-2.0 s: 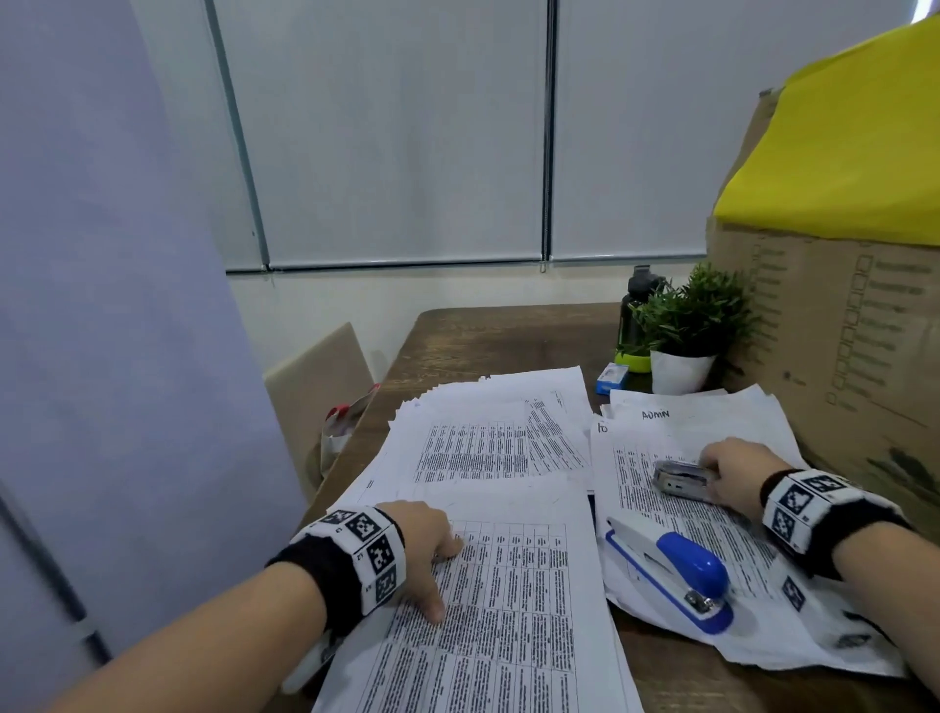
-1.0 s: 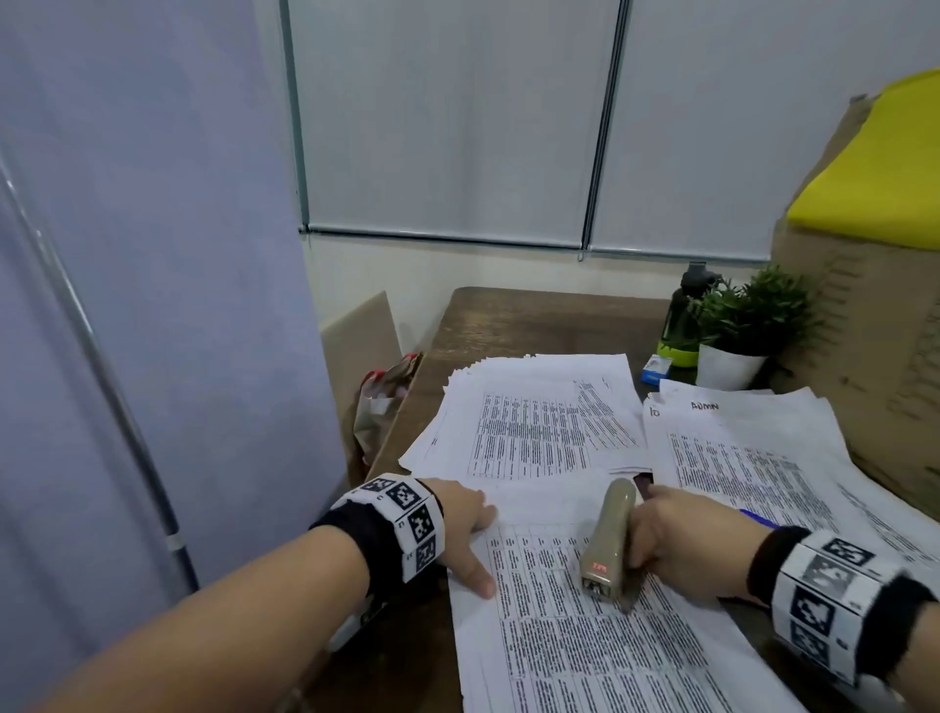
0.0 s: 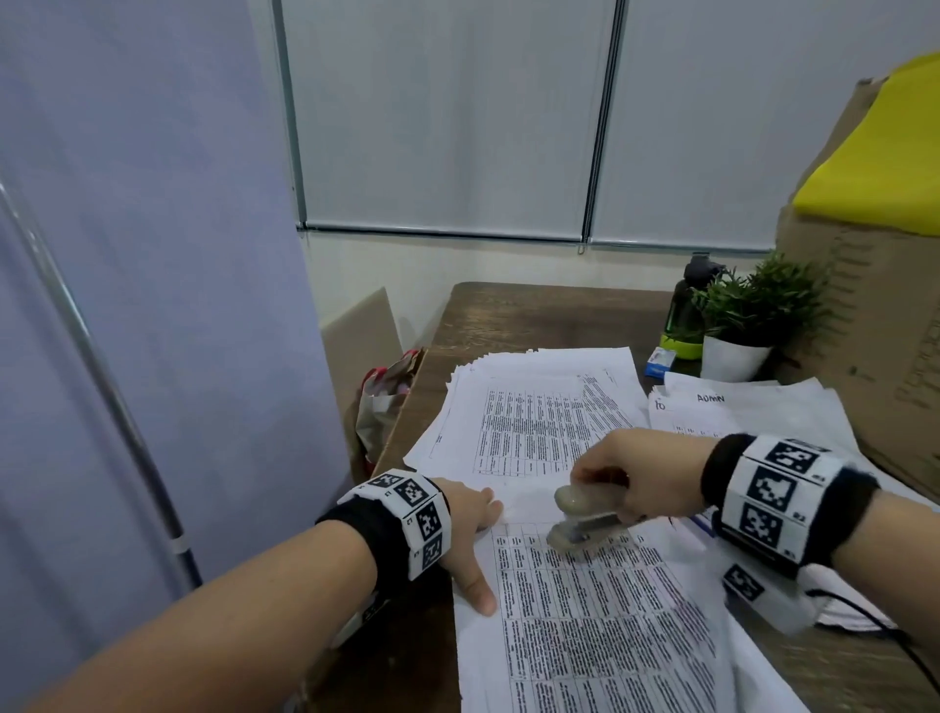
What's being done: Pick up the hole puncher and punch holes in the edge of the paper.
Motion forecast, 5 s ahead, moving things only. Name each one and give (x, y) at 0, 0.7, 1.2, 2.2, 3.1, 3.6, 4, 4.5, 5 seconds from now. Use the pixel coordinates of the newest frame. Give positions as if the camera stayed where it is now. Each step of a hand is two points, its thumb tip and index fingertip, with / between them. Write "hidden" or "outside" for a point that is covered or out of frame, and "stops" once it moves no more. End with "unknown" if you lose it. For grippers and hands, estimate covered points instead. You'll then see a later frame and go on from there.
grey hole puncher: (590, 516) (546, 521) (508, 476) (608, 488) (676, 498) (666, 492) (667, 491) (658, 492) (643, 461)
set of printed paper sheets: (595, 610) (582, 617) (574, 629) (582, 608) (592, 618) (593, 622) (596, 617) (600, 620) (560, 602)
left hand: (493, 601)/(504, 493) (490, 603)/(503, 494) (489, 604)/(501, 496) (542, 605)/(572, 498) (595, 602)/(613, 505) (589, 603)/(611, 509) (589, 603)/(611, 508) (589, 601)/(611, 508) (592, 491)/(568, 445)
right hand: (623, 508)/(577, 498) (563, 509)/(560, 519) (521, 468)/(525, 476) (625, 500)/(620, 498) (675, 504)/(664, 517) (638, 481)/(647, 498) (632, 464)/(645, 486) (633, 464)/(642, 480) (625, 455)/(608, 435)

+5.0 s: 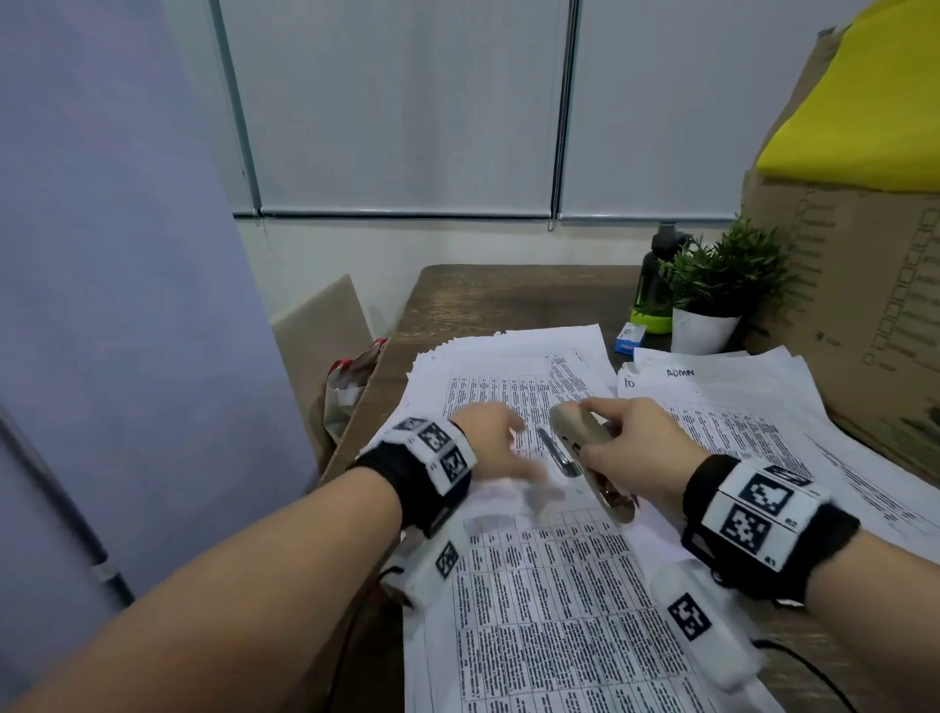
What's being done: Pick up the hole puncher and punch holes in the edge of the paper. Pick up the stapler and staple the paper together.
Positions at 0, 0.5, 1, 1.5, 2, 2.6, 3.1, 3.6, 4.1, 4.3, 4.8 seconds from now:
grey hole puncher: (587, 456) (152, 524) outside hidden (810, 437) outside stops
blue and white stapler: (711, 506) (711, 506) (711, 506) (711, 506) (711, 506) (707, 518) (727, 443) (715, 303) (701, 419) (697, 417) (684, 428)
set of printed paper sheets: (551, 603) (551, 603) (551, 603) (551, 603) (528, 593) (551, 600) (532, 558) (564, 355) (594, 377) (585, 388) (572, 394)
left hand: (553, 482)/(529, 432) (394, 468)/(392, 463) (256, 484)/(263, 492) (268, 470)/(294, 474) (460, 505)/(414, 466) (476, 513)/(457, 484) (443, 427)/(433, 407) (450, 171)/(425, 177) (516, 247)/(486, 258) (500, 248)/(474, 248) (477, 268)/(451, 261)
right hand: (586, 441)/(568, 420) (414, 454)/(395, 446) (316, 512)/(282, 497) (468, 462)/(454, 458) (697, 405)/(705, 400) (688, 504)/(698, 491) (691, 437)/(679, 418) (674, 311)/(649, 288) (646, 417)/(635, 364) (662, 418)/(641, 351) (640, 436)/(617, 400)

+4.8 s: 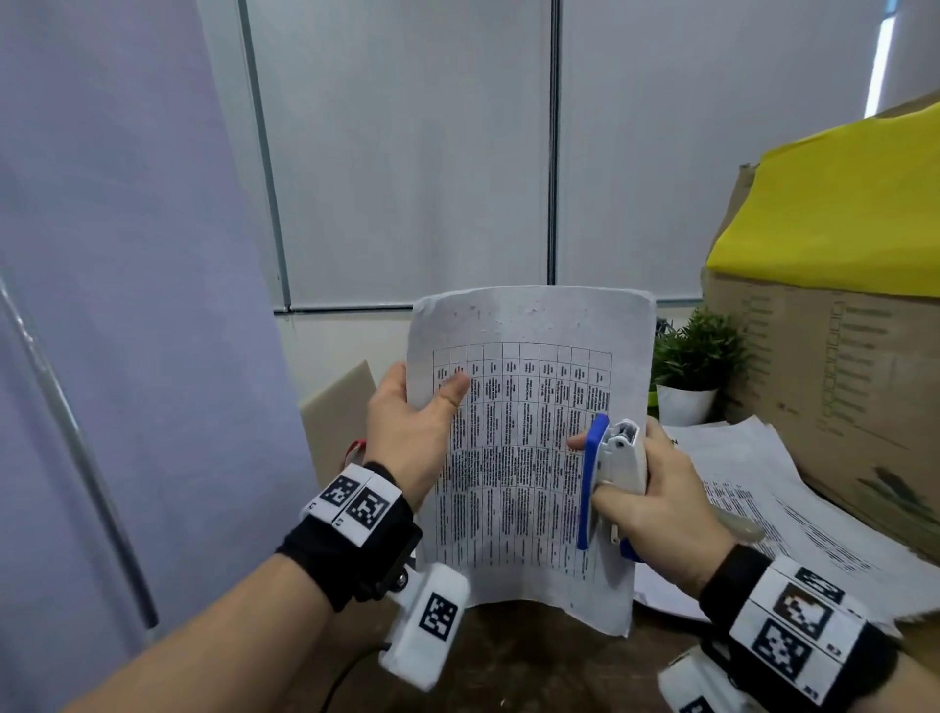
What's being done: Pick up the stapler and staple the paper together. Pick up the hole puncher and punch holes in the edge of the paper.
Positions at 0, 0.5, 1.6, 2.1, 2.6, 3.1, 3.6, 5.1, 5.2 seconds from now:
grey hole puncher: (739, 526) (739, 526) (739, 526) (742, 498) (744, 481) (745, 470) (767, 456) (724, 498) (727, 499)
blue and white stapler: (613, 482) (708, 333) (556, 296) (647, 498) (691, 514) (762, 532) (790, 527) (693, 557) (693, 557)
set of printed paper sheets: (526, 459) (513, 477) (553, 522) (531, 525) (553, 485) (586, 487) (725, 529) (708, 514) (708, 514)
set of printed paper sheets: (486, 470) (486, 470) (486, 470) (486, 470) (486, 470) (486, 470) (486, 470) (513, 482) (510, 487)
left hand: (465, 370)/(447, 365) (455, 386)/(449, 378) (509, 422)/(509, 419) (472, 436)/(449, 453) (484, 504)/(479, 506) (513, 493)/(516, 497) (648, 510)/(626, 511) (521, 517)/(498, 516) (519, 501)/(495, 509)
right hand: (590, 492)/(574, 464) (668, 334)/(691, 310) (519, 252)/(531, 265) (607, 474)/(603, 477) (661, 507)/(675, 510) (745, 531)/(754, 518) (764, 522)/(771, 513) (716, 503)/(737, 524) (741, 521)/(737, 538)

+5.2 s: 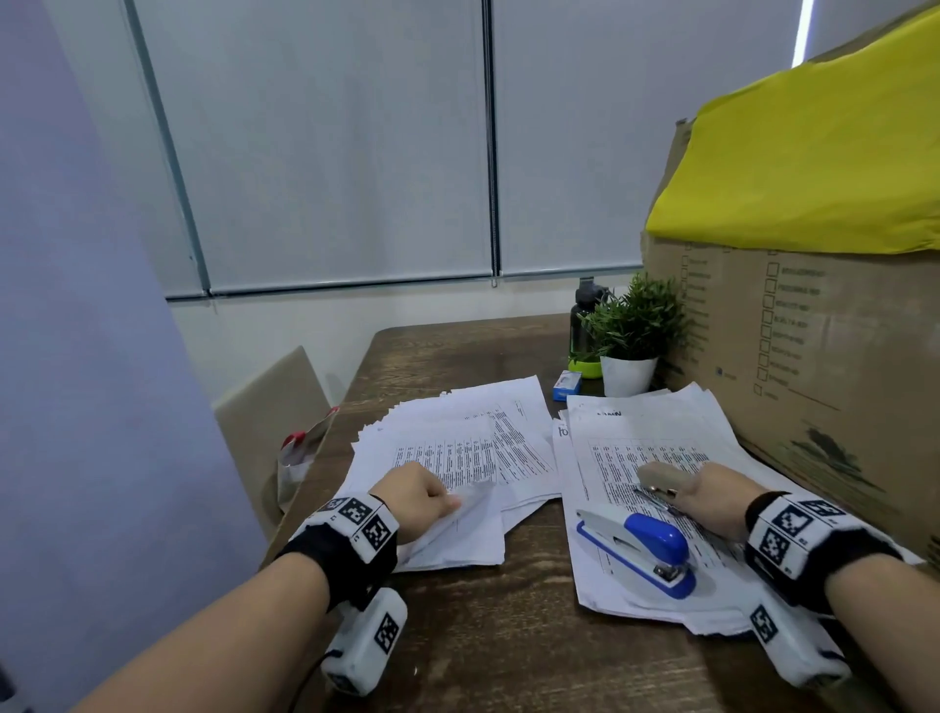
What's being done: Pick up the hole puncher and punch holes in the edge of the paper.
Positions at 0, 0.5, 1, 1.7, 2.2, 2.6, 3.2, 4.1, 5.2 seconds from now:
grey hole puncher: (668, 484) (615, 433) (482, 576) (421, 562) (390, 532) (458, 551) (450, 552) (433, 541) (520, 545)
set of printed paper sheets: (441, 485) (433, 667) (460, 694) (439, 666) (419, 680) (442, 668) (439, 657) (449, 684) (454, 670)
left hand: (454, 497)/(425, 511) (528, 597)/(479, 639) (411, 664)/(415, 592) (393, 667)/(381, 545) (400, 674)/(380, 566) (395, 676)/(374, 576) (418, 680)/(426, 554) (418, 672)/(420, 564) (465, 656)/(481, 540)
right hand: (683, 496)/(680, 515) (663, 451)/(615, 459) (531, 577)/(486, 597) (445, 551)/(435, 557) (409, 539)/(403, 535) (441, 519)/(464, 542) (474, 547)/(464, 544) (450, 541)/(451, 531) (538, 532)/(530, 539)

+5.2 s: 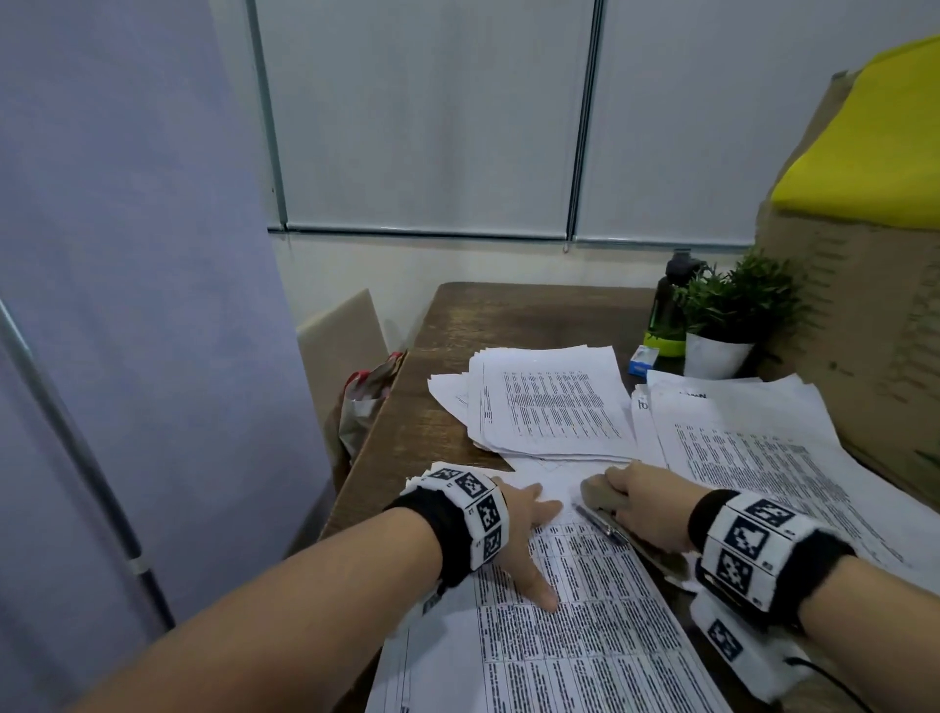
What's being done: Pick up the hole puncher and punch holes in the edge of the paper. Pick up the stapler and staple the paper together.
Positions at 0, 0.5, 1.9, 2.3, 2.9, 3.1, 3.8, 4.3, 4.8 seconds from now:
grey hole puncher: (609, 507) (583, 463) (168, 512) (257, 524) (817, 435) (825, 483) (863, 508) (909, 538) (909, 538)
blue and white stapler: (738, 524) (738, 524) (738, 524) (738, 524) (738, 524) (738, 524) (732, 547) (655, 501) (640, 496)
set of printed paper sheets: (551, 610) (553, 602) (439, 601) (439, 601) (580, 605) (592, 598) (622, 631) (593, 623) (580, 619)
left hand: (549, 600)/(563, 495) (552, 606)/(574, 497) (288, 495)/(288, 508) (318, 473)/(312, 495) (486, 514)/(449, 456) (485, 507)/(448, 462) (494, 553)/(457, 484) (507, 547)/(459, 482) (488, 539)/(468, 498)
right hand: (624, 498)/(617, 503) (574, 471)/(579, 473) (335, 504)/(336, 460) (434, 477)/(440, 494) (771, 437)/(772, 422) (761, 478)/(774, 467) (722, 519)/(743, 520) (653, 485)/(664, 486) (641, 480)/(650, 485)

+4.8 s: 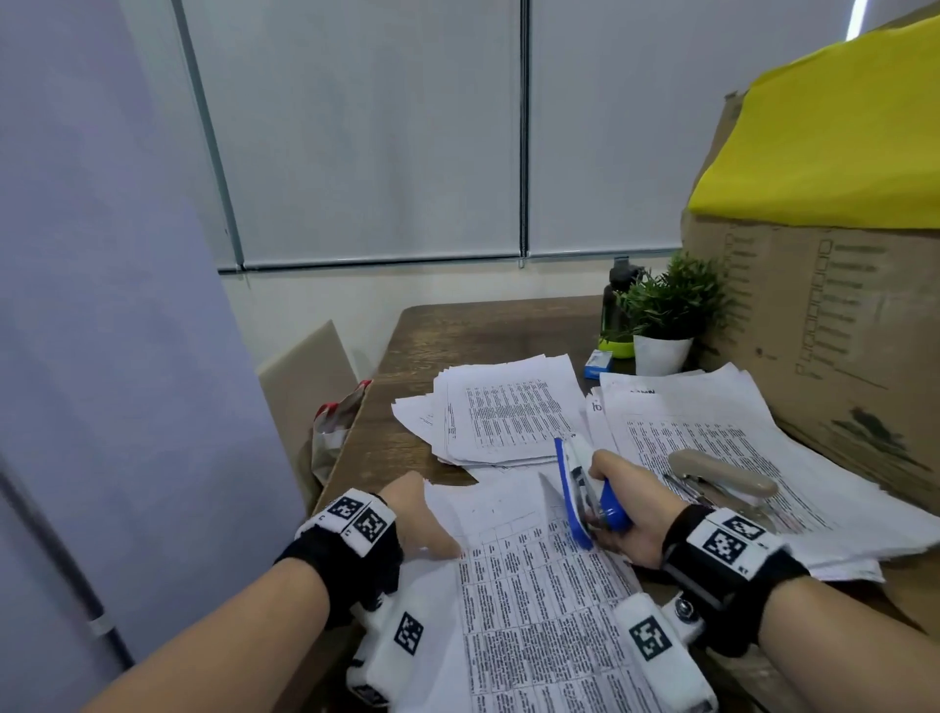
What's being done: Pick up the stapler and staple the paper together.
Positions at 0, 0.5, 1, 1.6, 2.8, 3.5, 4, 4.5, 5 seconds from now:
blue and white stapler: (587, 491) (633, 471) (562, 330) (590, 388) (607, 156) (643, 164) (647, 227) (681, 484) (676, 561)
set of printed paper sheets: (529, 610) (491, 562) (469, 327) (519, 399) (560, 461) (631, 468) (575, 470) (488, 525) (525, 463)
left hand: (453, 551)/(434, 514) (410, 469)/(398, 450) (369, 203)/(349, 185) (414, 280)/(386, 284) (463, 329)/(477, 307) (524, 303)/(524, 303) (463, 342)/(467, 323) (401, 423)/(404, 421) (401, 368)/(410, 355)
right hand: (589, 476)/(597, 480) (625, 493)/(617, 477) (555, 358)/(553, 342) (589, 419)/(567, 396) (567, 131)/(597, 121) (612, 132)/(622, 146) (616, 188)/(623, 208) (634, 462)/(662, 471) (612, 489)/(618, 468)

